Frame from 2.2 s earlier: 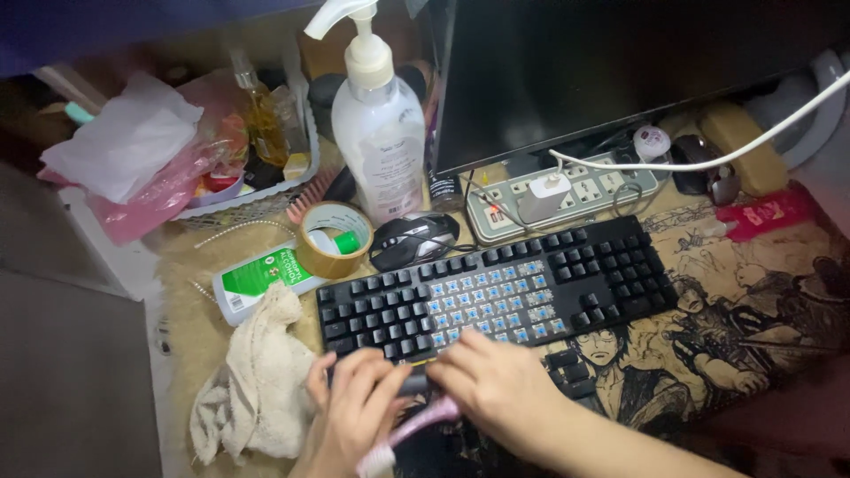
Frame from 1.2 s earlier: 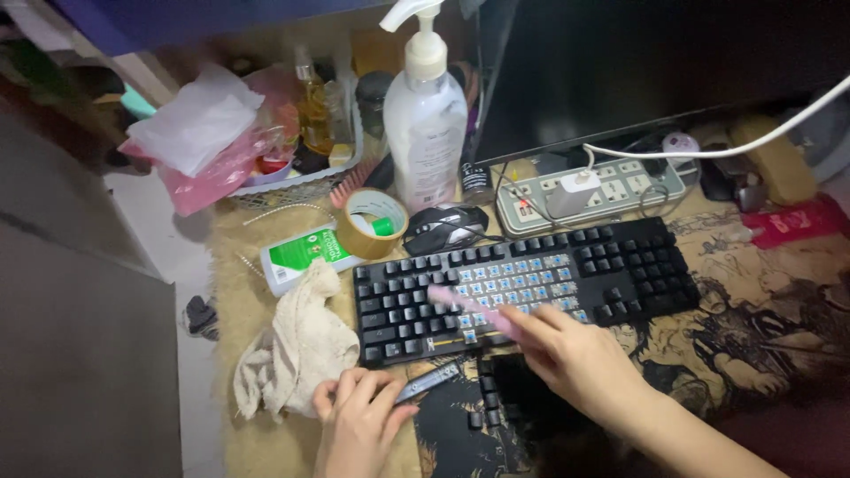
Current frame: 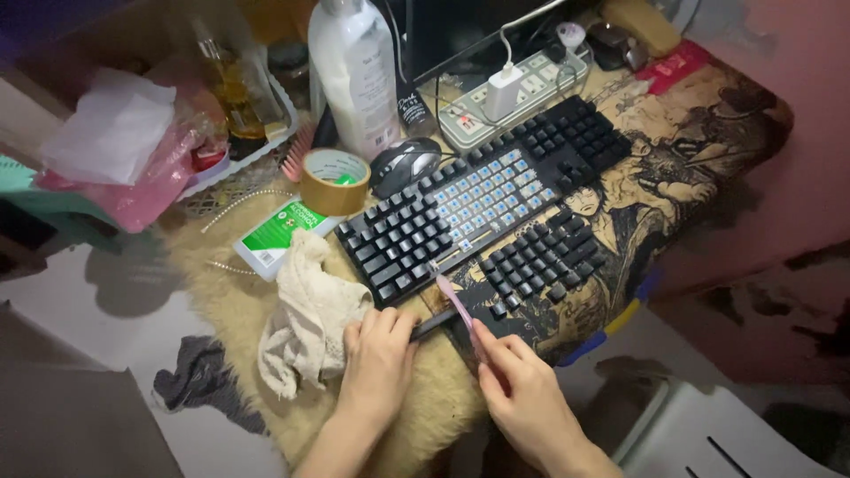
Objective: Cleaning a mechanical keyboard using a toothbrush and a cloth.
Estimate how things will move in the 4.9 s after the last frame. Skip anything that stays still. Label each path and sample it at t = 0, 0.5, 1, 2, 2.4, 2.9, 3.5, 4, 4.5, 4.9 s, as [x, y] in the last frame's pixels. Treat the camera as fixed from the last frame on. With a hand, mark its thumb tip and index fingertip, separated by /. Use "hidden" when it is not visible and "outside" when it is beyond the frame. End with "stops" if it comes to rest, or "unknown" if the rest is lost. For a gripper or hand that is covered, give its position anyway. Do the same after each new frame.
pink toothbrush: [461, 309] [519, 285] [536, 247] [505, 222] [550, 201] [539, 256] [534, 285] [524, 271] [545, 252] [534, 237]
black spacebar keycap: [425, 327] [451, 357] [511, 328] [520, 305] stops
left hand: [411, 349]/[414, 324] [439, 372]/[434, 345] [513, 344]/[498, 324] [445, 232]/[445, 212] [449, 229]/[443, 208] [500, 241]/[487, 215] [497, 245]/[487, 214] stops
right hand: [479, 365]/[473, 321] [555, 330]/[540, 280] [579, 279]/[555, 241] [560, 214]/[508, 203] [603, 197]/[552, 182] [580, 297]/[556, 256] [565, 328]/[550, 294] [554, 319]/[539, 276] [575, 298]/[563, 263] [561, 280]/[547, 248]

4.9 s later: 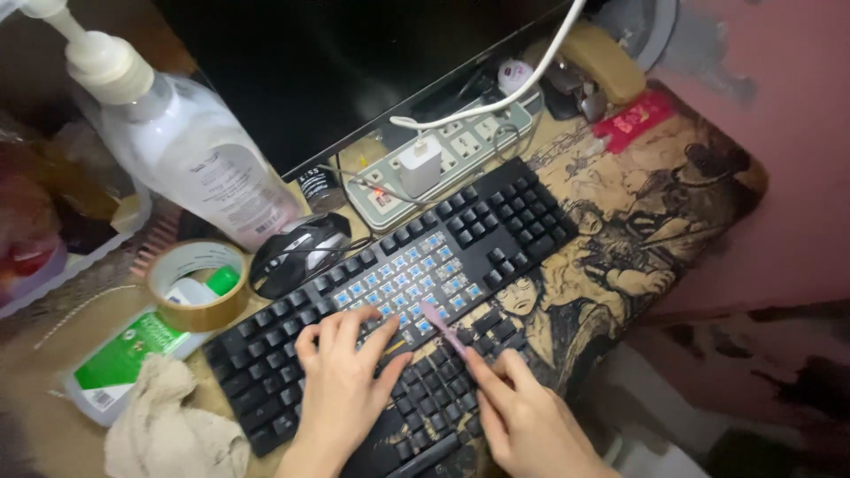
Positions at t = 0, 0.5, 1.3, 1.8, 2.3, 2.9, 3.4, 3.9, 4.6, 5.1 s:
pink toothbrush: [456, 343] [479, 367] [423, 329] [413, 334] [452, 274] [483, 264] [489, 269] [495, 275] [433, 281] [473, 242]
left hand: [406, 360]/[394, 319] [406, 363]/[393, 321] [399, 361]/[350, 301] [340, 342]/[330, 306] [341, 323]/[332, 297] [332, 325]/[326, 299] unknown
right hand: [484, 404]/[470, 359] [510, 426]/[489, 374] [455, 385]/[430, 329] [449, 390]/[422, 337] [538, 301]/[476, 257] [545, 282]/[502, 247] unknown

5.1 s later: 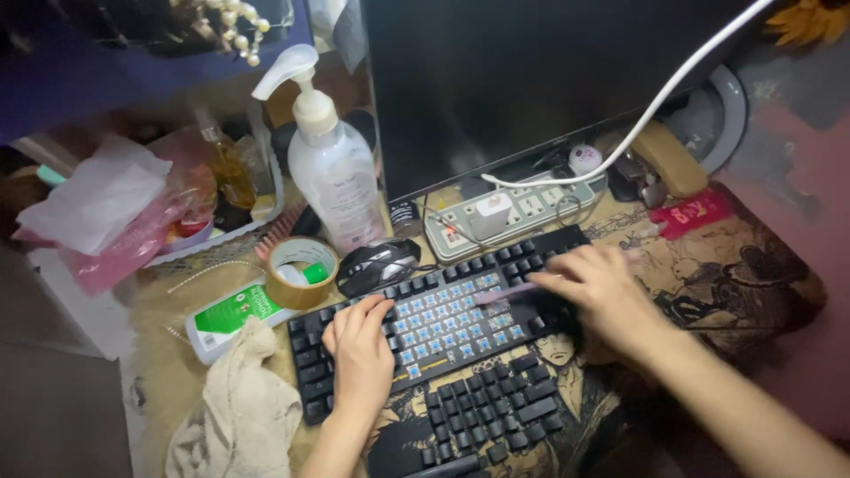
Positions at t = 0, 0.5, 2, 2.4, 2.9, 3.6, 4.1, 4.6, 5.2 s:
pink toothbrush: [530, 285] [510, 291] [477, 303] [502, 304] [508, 303] [496, 306] [500, 305] [431, 285] [395, 329]
left hand: [378, 331]/[387, 304] [382, 326]/[390, 303] [398, 319]/[405, 304] [396, 320]/[403, 305] [403, 319]/[407, 305] [436, 333]/[429, 323] [435, 325]/[431, 325] [408, 319]/[401, 308] [378, 346]/[387, 329]
right hand: [580, 295]/[529, 277] [537, 306]/[514, 290] [515, 310]/[478, 303] [540, 323]/[500, 294] [550, 332]/[509, 296] [533, 334]/[503, 298] [524, 338]/[511, 306] [464, 310]/[457, 277] [491, 293]/[488, 274]

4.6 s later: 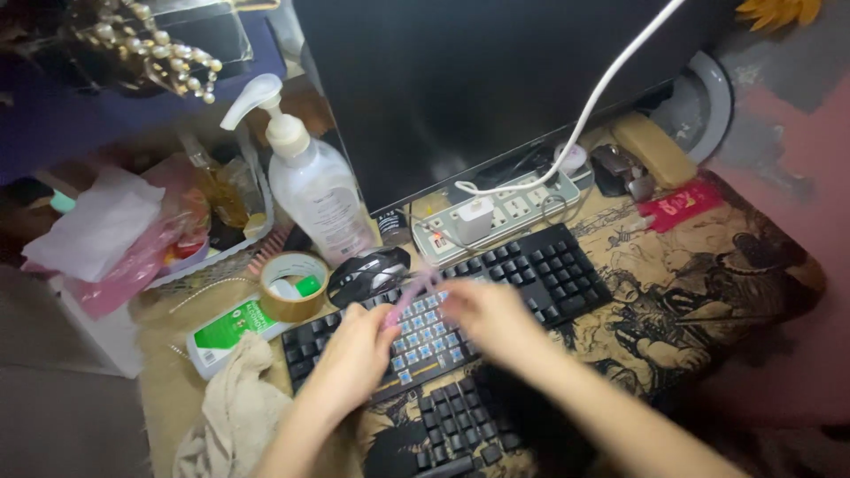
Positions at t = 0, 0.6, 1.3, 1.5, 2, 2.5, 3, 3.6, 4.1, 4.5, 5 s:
pink toothbrush: [413, 292] [379, 337] [373, 343] [370, 329] [372, 341] [380, 337] [448, 323] [438, 343] [477, 367] [453, 331] [460, 327]
left hand: [392, 327]/[386, 316] [362, 355]/[371, 338] [347, 363]/[365, 339] [347, 360]/[363, 332] [359, 371]/[365, 340] [368, 368]/[369, 341] [406, 332]/[399, 321] [392, 355]/[376, 324] [392, 356]/[376, 326] [377, 349]/[375, 327] [376, 356]/[379, 329]
right hand: [447, 315]/[439, 283] [475, 296]/[471, 278] [474, 298]/[470, 282] [475, 298]/[470, 282] [476, 300]/[470, 284] [473, 302]/[469, 284] [471, 375]/[461, 324] [470, 403]/[445, 342] [512, 423]/[470, 353] [508, 323]/[453, 319] [511, 322]/[457, 318]

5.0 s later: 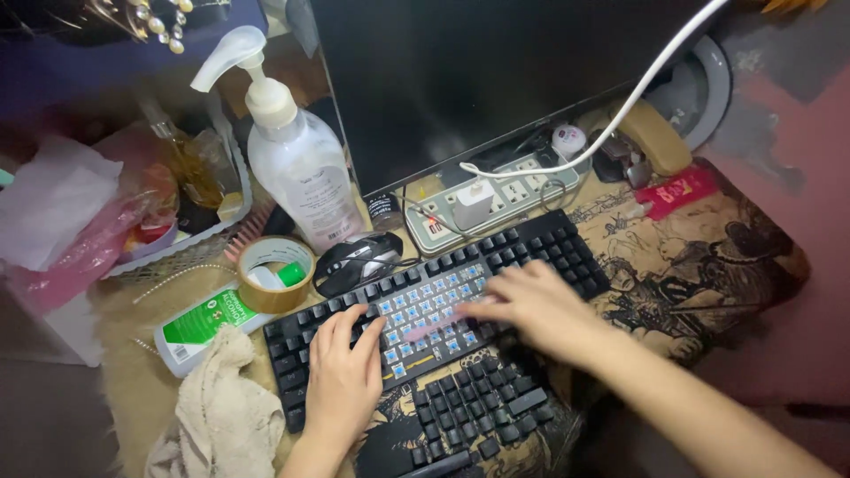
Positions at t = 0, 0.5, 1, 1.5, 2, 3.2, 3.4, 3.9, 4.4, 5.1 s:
pink toothbrush: [462, 316] [484, 312] [493, 313] [473, 357] [457, 337] [456, 322] [457, 322] [487, 311] [460, 351] [480, 334]
right hand: [515, 311]/[461, 308] [532, 304]/[484, 303] [554, 321]/[488, 302] [525, 397]/[470, 338] [511, 411]/[468, 334] [514, 322]/[455, 309] [507, 327]/[449, 313] [545, 321]/[486, 305] [482, 419]/[466, 351] [539, 401]/[493, 335]

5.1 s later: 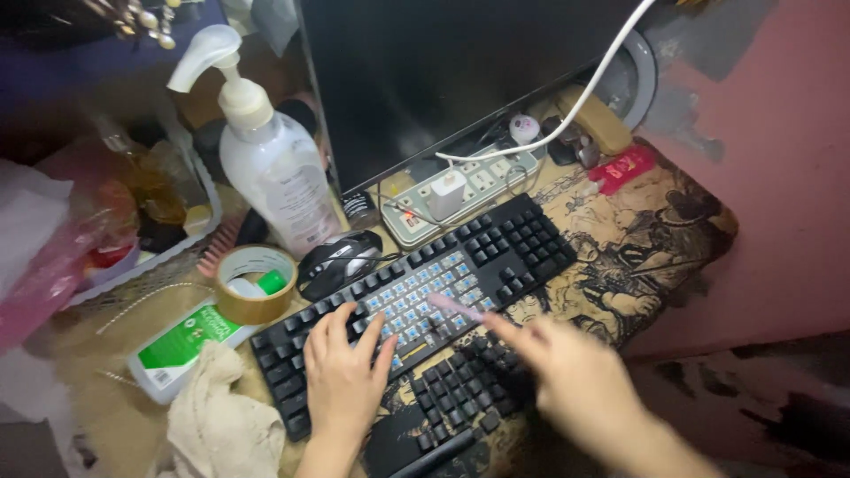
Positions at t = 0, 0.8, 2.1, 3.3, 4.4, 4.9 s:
pink toothbrush: [478, 316] [498, 309] [489, 324] [488, 332] [480, 330] [505, 333]
right hand: [540, 372]/[491, 315] [555, 318]/[494, 306] [516, 387]/[492, 324] [525, 374]/[491, 325] [510, 385]/[487, 325] [543, 390]/[519, 331]

